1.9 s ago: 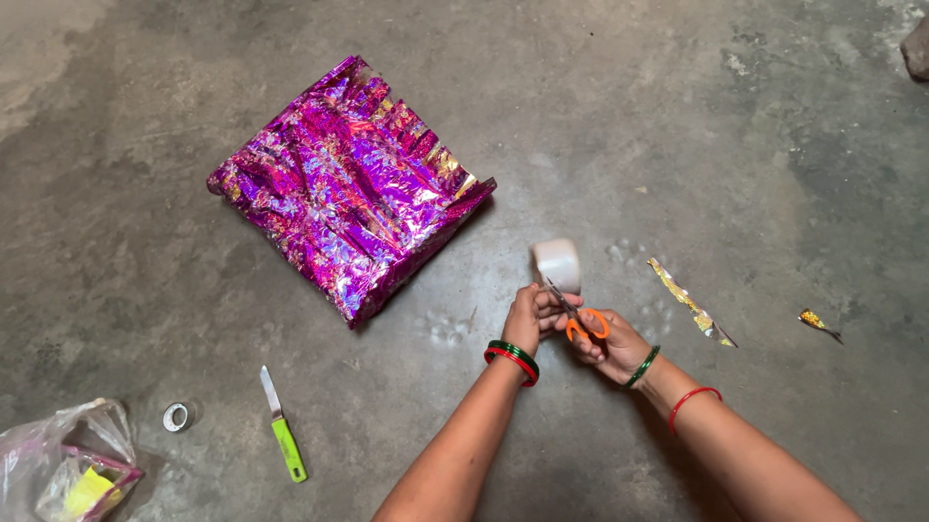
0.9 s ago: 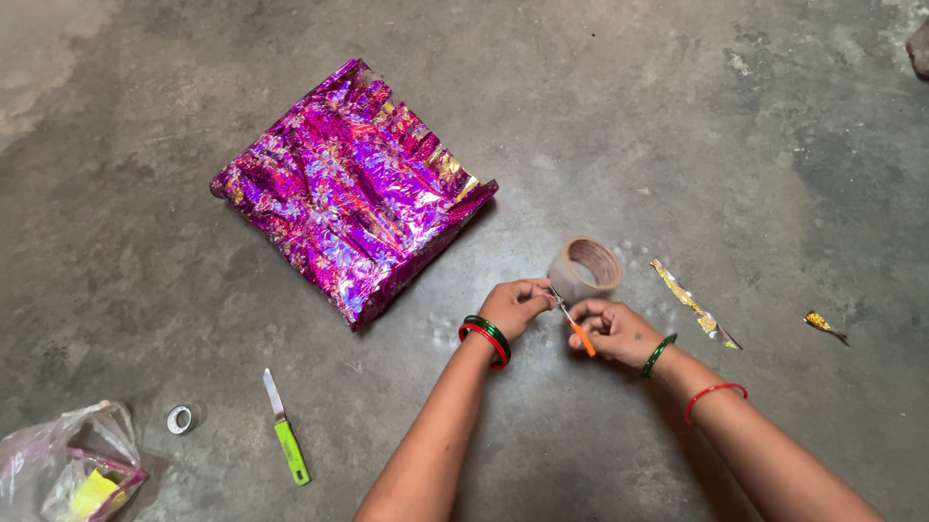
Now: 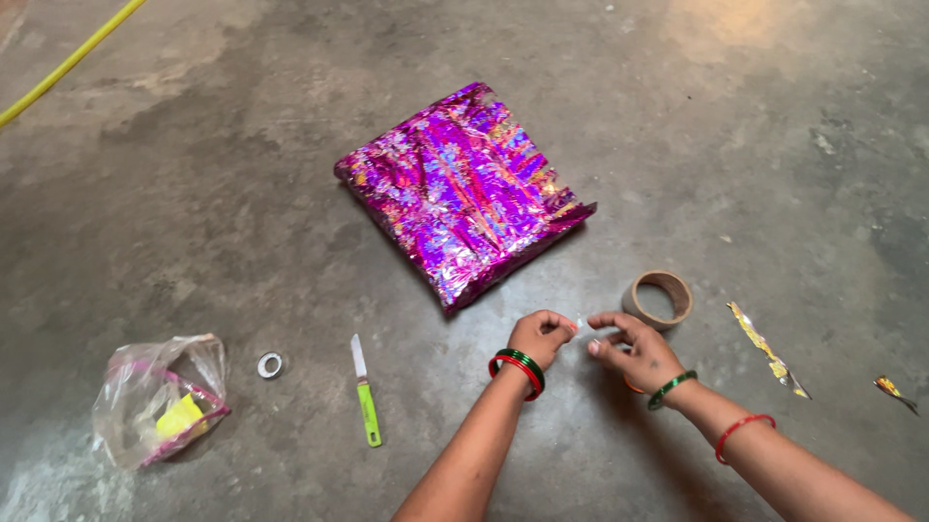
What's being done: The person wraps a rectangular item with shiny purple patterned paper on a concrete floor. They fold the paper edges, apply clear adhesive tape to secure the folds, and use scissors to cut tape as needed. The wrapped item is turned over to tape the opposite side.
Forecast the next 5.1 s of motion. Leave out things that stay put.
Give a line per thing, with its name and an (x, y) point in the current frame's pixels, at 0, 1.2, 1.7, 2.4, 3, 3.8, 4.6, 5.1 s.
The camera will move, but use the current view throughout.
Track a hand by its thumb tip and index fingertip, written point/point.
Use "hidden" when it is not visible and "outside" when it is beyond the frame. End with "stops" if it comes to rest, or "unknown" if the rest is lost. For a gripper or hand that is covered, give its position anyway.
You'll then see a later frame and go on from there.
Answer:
package wrapped in shiny purple paper: (463, 194) (463, 194) (463, 194) (463, 194) (463, 194) (469, 199) (443, 193) (424, 196)
piece of clear tape: (581, 326) (490, 254) (456, 230) (458, 233) hidden hidden hidden hidden
left hand: (572, 329)/(571, 327) (470, 295)/(444, 256) (485, 304)/(451, 248) (478, 312)/(450, 247) (475, 312)/(454, 247) (489, 316)/(460, 248) (388, 260)/(390, 244) (383, 302)/(376, 248)
right hand: (593, 349)/(593, 327) (496, 255)/(490, 254) (455, 240)/(456, 213) (459, 238)/(465, 207) (460, 243)/(474, 181) (575, 234)/(614, 205) (514, 270)/(525, 269) (498, 248)/(498, 249)

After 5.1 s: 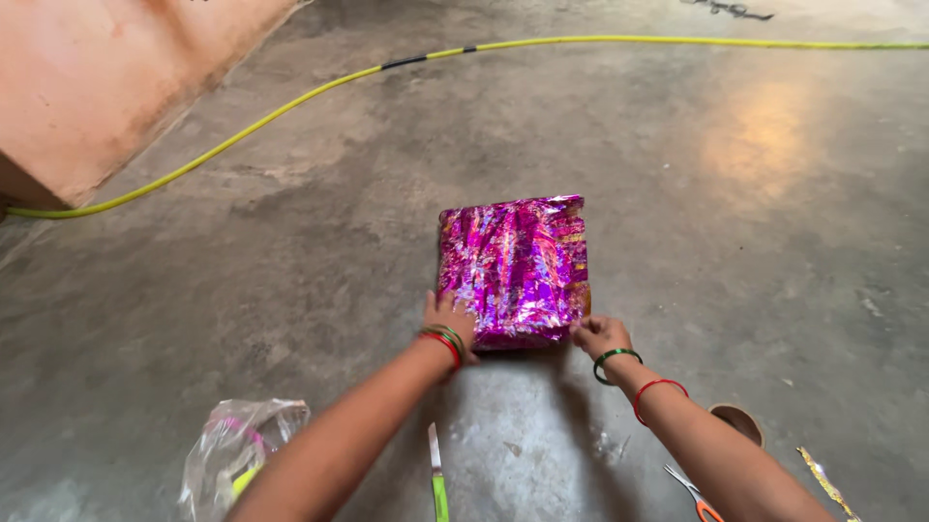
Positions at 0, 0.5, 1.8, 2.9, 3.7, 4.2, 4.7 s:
package wrapped in shiny purple paper: (514, 273) (464, 257) (445, 251) (557, 326) (567, 323) (571, 322) (572, 317)
left hand: (475, 366)/(469, 314) (505, 292)/(462, 238) (389, 267)/(382, 262) (448, 282)/(447, 256) (432, 264)/(441, 257) (432, 278)/(415, 248) (444, 299)/(415, 251)
right hand: (574, 327)/(574, 329) (479, 273)/(482, 272) (474, 225)/(471, 220) (540, 291)/(551, 288) (465, 306)/(466, 262) (463, 285)/(467, 277) (459, 280)/(458, 274)

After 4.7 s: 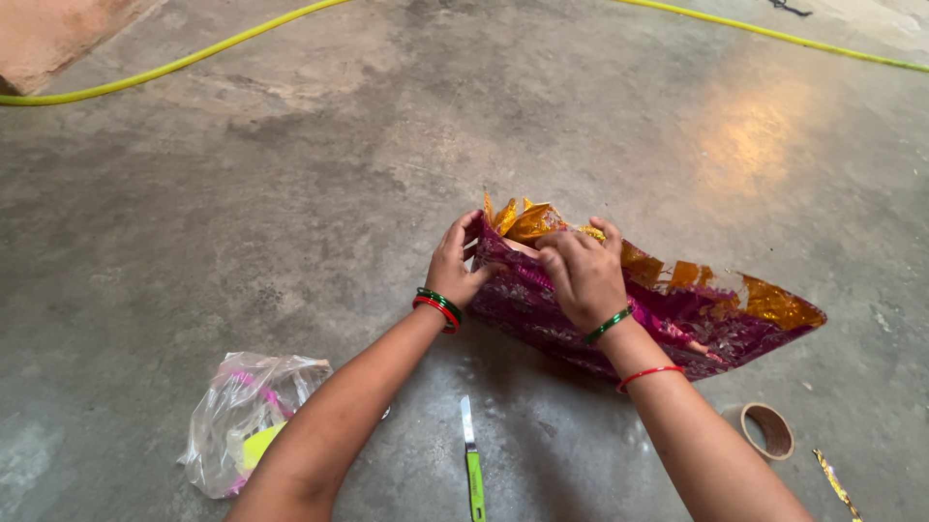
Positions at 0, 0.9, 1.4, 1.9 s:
right hand: (545, 251)/(543, 244) (514, 231)/(501, 224) (508, 244)/(498, 235) (508, 226)/(489, 224)

